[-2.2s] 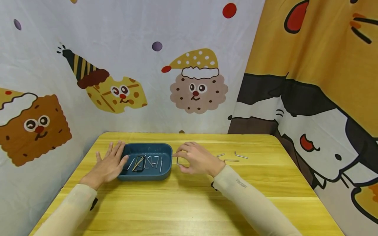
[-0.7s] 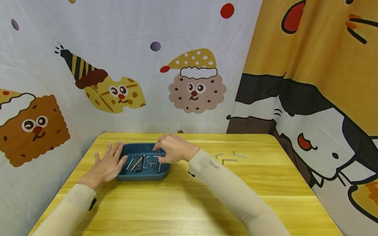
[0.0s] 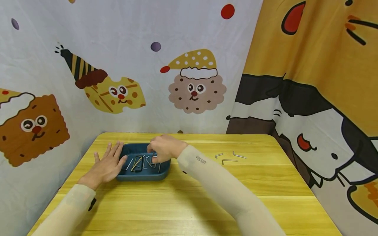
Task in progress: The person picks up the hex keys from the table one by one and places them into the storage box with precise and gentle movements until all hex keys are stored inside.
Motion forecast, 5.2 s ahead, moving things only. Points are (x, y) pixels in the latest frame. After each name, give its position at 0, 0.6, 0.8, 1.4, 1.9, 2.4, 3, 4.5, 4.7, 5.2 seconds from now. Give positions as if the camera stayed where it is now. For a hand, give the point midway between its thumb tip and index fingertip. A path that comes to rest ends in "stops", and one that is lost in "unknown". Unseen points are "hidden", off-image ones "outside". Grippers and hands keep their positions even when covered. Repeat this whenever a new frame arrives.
small silver hex key: (152, 155) (149, 158) (148, 159) (149, 161) (151, 162) stops
right hand: (151, 158) (147, 160) (146, 161) (147, 159) (151, 162) (165, 163) (187, 163) (220, 158) stops

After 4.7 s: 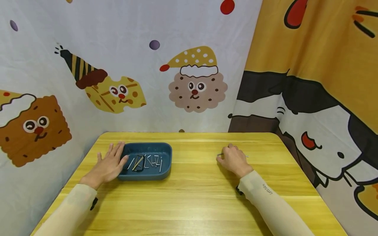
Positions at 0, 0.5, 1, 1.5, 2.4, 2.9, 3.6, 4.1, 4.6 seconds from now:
small silver hex key: (220, 155) (219, 155) (219, 155) (219, 155) (220, 157) (218, 161) (216, 162) (215, 163) (211, 163)
right hand: (222, 158) (221, 158) (220, 157) (220, 157) (221, 160) (219, 164) (218, 167) (218, 167) (212, 165)

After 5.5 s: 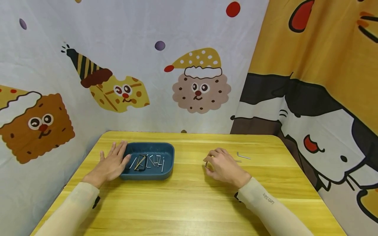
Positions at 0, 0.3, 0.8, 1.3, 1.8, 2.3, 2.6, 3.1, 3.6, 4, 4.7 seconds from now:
small silver hex key: (207, 164) (203, 163) (195, 162) (186, 161) (179, 160) (170, 156) (165, 154) (155, 150) (144, 154) (139, 157) (141, 155)
right hand: (206, 166) (203, 164) (194, 163) (185, 163) (178, 160) (169, 157) (164, 154) (153, 151) (142, 155) (138, 158) (149, 153)

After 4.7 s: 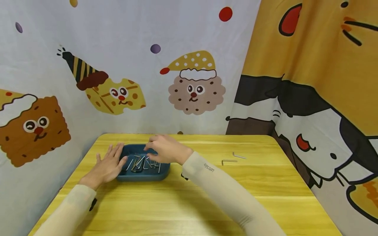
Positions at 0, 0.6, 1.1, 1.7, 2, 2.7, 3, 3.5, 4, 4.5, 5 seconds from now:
brass-colored hex key: (229, 161) (229, 161) (229, 161) (229, 161) (229, 161) (225, 160) (225, 161) (223, 164) stops
right hand: (146, 154) (171, 159) (195, 163) (218, 163) (224, 165) (225, 167) (224, 168) (222, 170) stops

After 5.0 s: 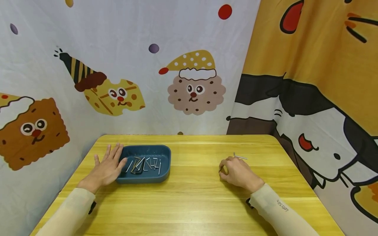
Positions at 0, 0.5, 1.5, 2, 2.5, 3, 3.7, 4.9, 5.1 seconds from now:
brass-colored hex key: (221, 168) (221, 169) (215, 170) (212, 169) (202, 167) (190, 163) (178, 159) (158, 158) (155, 157)
right hand: (222, 172) (222, 173) (216, 171) (211, 170) (202, 168) (189, 164) (177, 160) (157, 159) (153, 158)

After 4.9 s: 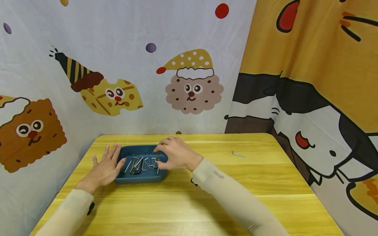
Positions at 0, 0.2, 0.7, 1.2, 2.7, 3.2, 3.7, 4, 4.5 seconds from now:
brass-colored hex key: (157, 157) (153, 157) (146, 156) (139, 157) (145, 168) stops
right hand: (155, 158) (152, 158) (145, 158) (138, 158) (143, 158) (160, 156) (184, 155) (200, 155) (221, 156)

